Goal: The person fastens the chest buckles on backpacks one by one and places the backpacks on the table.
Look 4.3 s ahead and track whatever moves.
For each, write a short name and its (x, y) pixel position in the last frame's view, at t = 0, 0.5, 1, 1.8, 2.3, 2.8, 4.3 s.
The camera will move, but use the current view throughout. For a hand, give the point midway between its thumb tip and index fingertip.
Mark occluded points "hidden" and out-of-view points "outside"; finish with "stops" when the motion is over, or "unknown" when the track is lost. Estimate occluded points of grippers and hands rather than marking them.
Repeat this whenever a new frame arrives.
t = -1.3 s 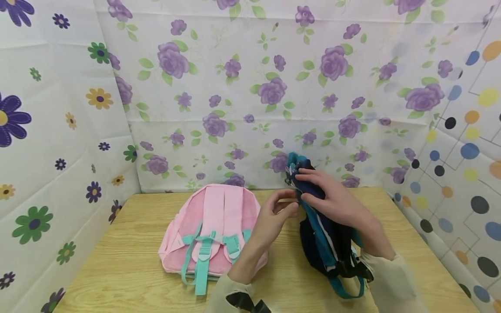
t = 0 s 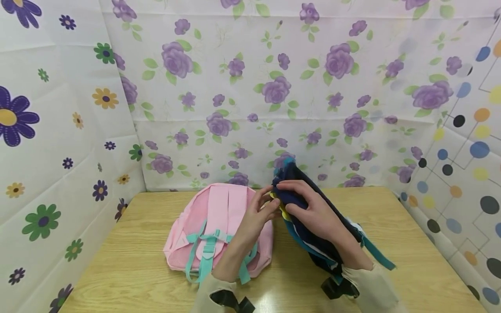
navy and teal dinosaur backpack: (315, 221) (309, 218) (302, 218) (297, 221) (302, 221) (312, 226) (329, 227)
left hand: (272, 192) (264, 195) (255, 198) (248, 200) (253, 207) (270, 217) (297, 215)
right hand: (278, 194) (273, 202) (264, 216) (298, 208) (322, 203) (327, 206) (337, 211)

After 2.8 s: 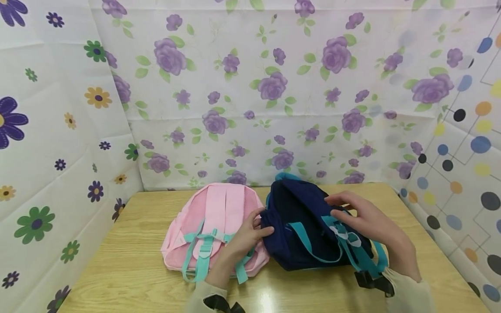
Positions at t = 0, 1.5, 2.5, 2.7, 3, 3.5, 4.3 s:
navy and teal dinosaur backpack: (309, 224) (326, 226) (324, 225) stops
left hand: (267, 215) (295, 213) (345, 215) (343, 219) (336, 230) (327, 229) (317, 231)
right hand: (324, 204) (335, 209) (345, 207) (346, 207) (345, 208) (340, 211) (338, 224)

